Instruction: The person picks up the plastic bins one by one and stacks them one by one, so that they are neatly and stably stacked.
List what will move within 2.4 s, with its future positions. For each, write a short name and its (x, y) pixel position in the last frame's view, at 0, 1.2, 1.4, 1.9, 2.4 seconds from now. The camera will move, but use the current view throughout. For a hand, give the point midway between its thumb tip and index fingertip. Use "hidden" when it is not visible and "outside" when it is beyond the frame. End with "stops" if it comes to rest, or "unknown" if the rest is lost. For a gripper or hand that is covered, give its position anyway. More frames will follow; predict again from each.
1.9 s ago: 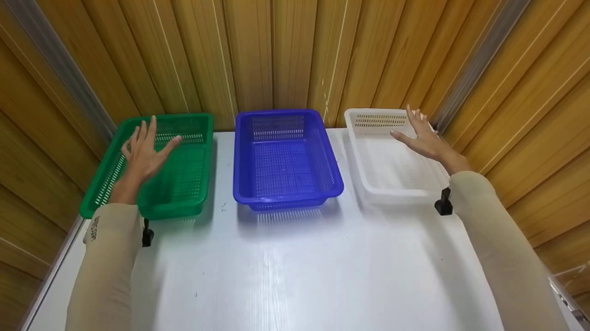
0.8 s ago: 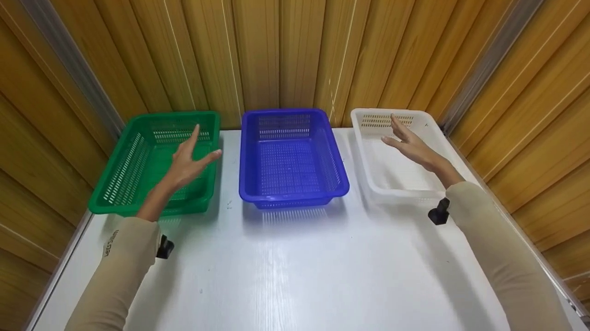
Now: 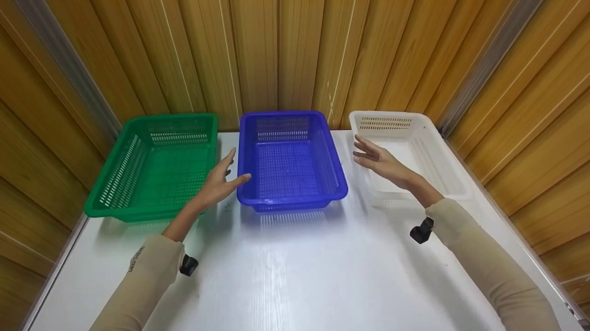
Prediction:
blue plastic basket: (289, 159) (289, 159) (288, 160) (286, 156) (284, 146)
left hand: (246, 163) (251, 181) (247, 183) (243, 179) (240, 172)
right hand: (360, 150) (343, 180) (340, 182) (342, 178) (344, 170)

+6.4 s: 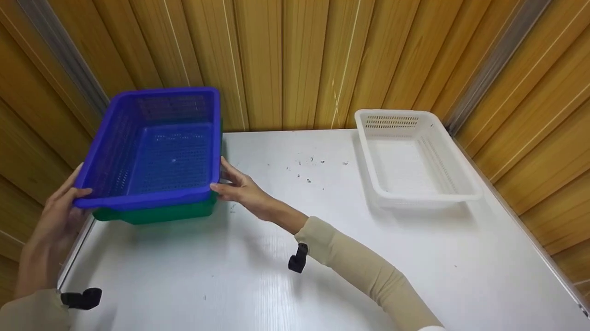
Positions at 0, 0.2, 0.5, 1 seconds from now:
blue plastic basket: (159, 147) (160, 151) (162, 154) (167, 162)
left hand: (92, 179) (94, 180) (94, 182) (103, 189)
right hand: (221, 173) (221, 176) (221, 177) (223, 185)

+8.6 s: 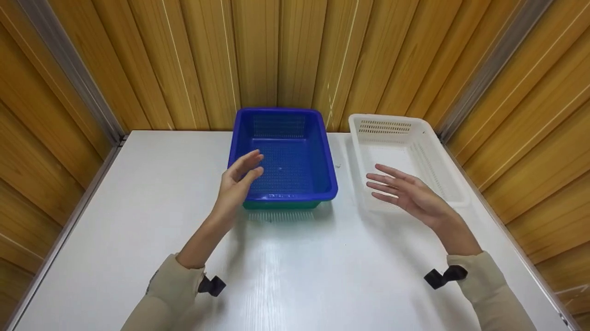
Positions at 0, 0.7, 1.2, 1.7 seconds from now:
left hand: (264, 163) (344, 192) (365, 201) (373, 199)
right hand: (385, 176) (452, 167) (483, 173) (484, 185)

